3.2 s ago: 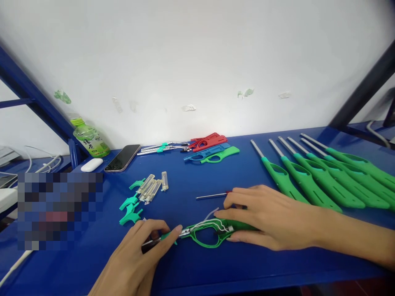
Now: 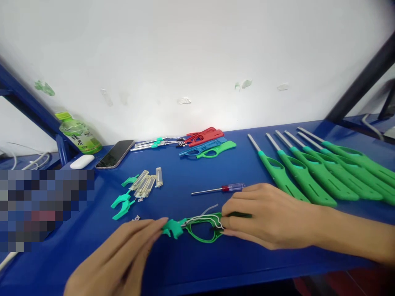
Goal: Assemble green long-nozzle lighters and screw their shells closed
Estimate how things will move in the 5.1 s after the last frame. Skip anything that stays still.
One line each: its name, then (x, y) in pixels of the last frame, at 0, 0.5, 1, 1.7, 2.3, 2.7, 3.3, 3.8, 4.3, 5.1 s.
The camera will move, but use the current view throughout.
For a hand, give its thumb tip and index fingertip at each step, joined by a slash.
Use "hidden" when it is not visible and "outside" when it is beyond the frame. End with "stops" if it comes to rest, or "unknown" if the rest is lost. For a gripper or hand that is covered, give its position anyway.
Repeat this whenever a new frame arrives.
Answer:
open green lighter shell with metal nozzle: (194, 228) (196, 229) (198, 228) (198, 228) (198, 228) (199, 231) (199, 234) stops
teal plastic trigger: (173, 229) (206, 227) (207, 227) (210, 225) (210, 225) (212, 228) (213, 230) (214, 233) stops
left hand: (157, 236)/(169, 222) (182, 231)/(197, 222) (182, 230)/(198, 220) (180, 228)/(202, 219) (184, 227)/(203, 219) (180, 224)/(205, 219) (183, 228)/(205, 222) (200, 234)/(209, 225) (201, 242)/(208, 230) (201, 245)/(206, 226)
right hand: (226, 231)/(228, 228) (226, 230)/(228, 227) (226, 230)/(230, 227) (225, 229)/(229, 226) (225, 231)/(227, 226) (228, 235)/(229, 230) (230, 235)/(231, 230) (230, 239)/(231, 233) (231, 256)/(244, 243) (225, 221)/(213, 217)

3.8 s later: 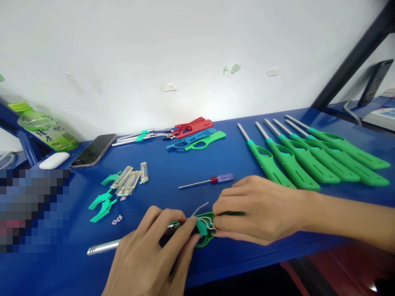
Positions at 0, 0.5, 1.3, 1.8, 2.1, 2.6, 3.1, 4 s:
left hand: (187, 230)/(196, 220) (187, 238)/(195, 225) (188, 242)/(193, 221) (170, 230)/(185, 219) (172, 229)/(187, 218) (168, 232)/(188, 221) (169, 232)/(189, 219) (173, 229)/(188, 224)
right hand: (217, 233)/(219, 226) (218, 250)/(232, 234) (212, 215)/(200, 212) (216, 215)/(201, 219) (218, 220)/(200, 222) (220, 221)/(200, 222) (221, 225)/(202, 226) (217, 222)/(204, 225)

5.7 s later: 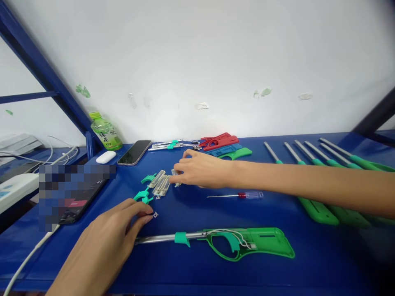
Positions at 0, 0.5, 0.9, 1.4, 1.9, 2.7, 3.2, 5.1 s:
clear fuel tank: (176, 178) (190, 177) (240, 190) (243, 203) (243, 210) (238, 210) (240, 209) (245, 215)
small metal valve lever: (151, 216) (152, 211) (177, 198) (222, 198) (225, 209) (223, 210) (224, 209) (227, 215)
left hand: (150, 215)/(152, 216) (150, 209)/(152, 214) (177, 200)/(176, 198) (211, 203)/(223, 201) (218, 207)/(223, 210) (215, 201)/(213, 211) (221, 211)/(222, 212) (228, 211)/(223, 215)
right hand: (186, 185)/(174, 180) (191, 180)/(190, 177) (233, 194)/(229, 188) (240, 207)/(233, 198) (240, 212)/(232, 204) (234, 213)/(231, 207) (236, 213)/(233, 207) (241, 219)/(237, 212)

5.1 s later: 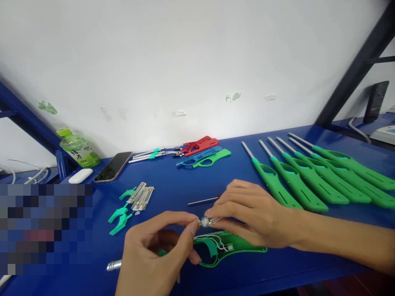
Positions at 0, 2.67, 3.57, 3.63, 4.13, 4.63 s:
clear fuel tank: (215, 220) (227, 190) (245, 236) stops
small metal valve lever: (201, 223) (222, 192) (247, 250) stops
right hand: (213, 225)/(209, 218) (222, 206)/(212, 199) (224, 228)/(220, 232) (223, 227)/(220, 231) (224, 226)/(216, 227) (224, 229)/(215, 227)

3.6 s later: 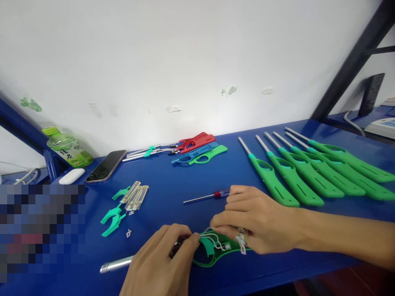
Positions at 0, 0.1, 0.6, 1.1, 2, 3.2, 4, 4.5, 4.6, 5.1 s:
clear fuel tank: (241, 234) (241, 234) (241, 234) (241, 235) (227, 222) (227, 220) (227, 225) (226, 228) stops
small metal valve lever: (243, 248) (243, 248) (242, 250) (242, 251) (217, 227) (218, 224) (216, 229) (215, 231) stops
right hand: (219, 226)/(215, 230) (219, 226)/(215, 230) (219, 224)/(211, 226) (219, 228)/(210, 226) (220, 231)/(220, 231) (219, 228)/(220, 228) (221, 234)/(223, 233) stops

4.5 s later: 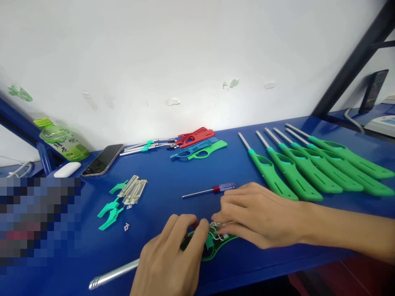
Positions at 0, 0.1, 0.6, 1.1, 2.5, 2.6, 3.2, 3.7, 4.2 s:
left hand: (192, 234)/(206, 223) (192, 234)/(207, 225) (190, 236)/(206, 225) (190, 235)/(207, 225) (192, 234)/(204, 222) (193, 234)/(204, 224) (194, 235)/(207, 229) (195, 234)/(207, 228) (202, 251)/(197, 224)
right hand: (219, 227)/(224, 226) (219, 227)/(222, 226) (218, 229)/(222, 227) (219, 230)/(220, 226) (218, 226)/(217, 222) (219, 227)/(218, 223) (220, 231)/(220, 228) (219, 231)/(218, 225) (217, 225)/(216, 215)

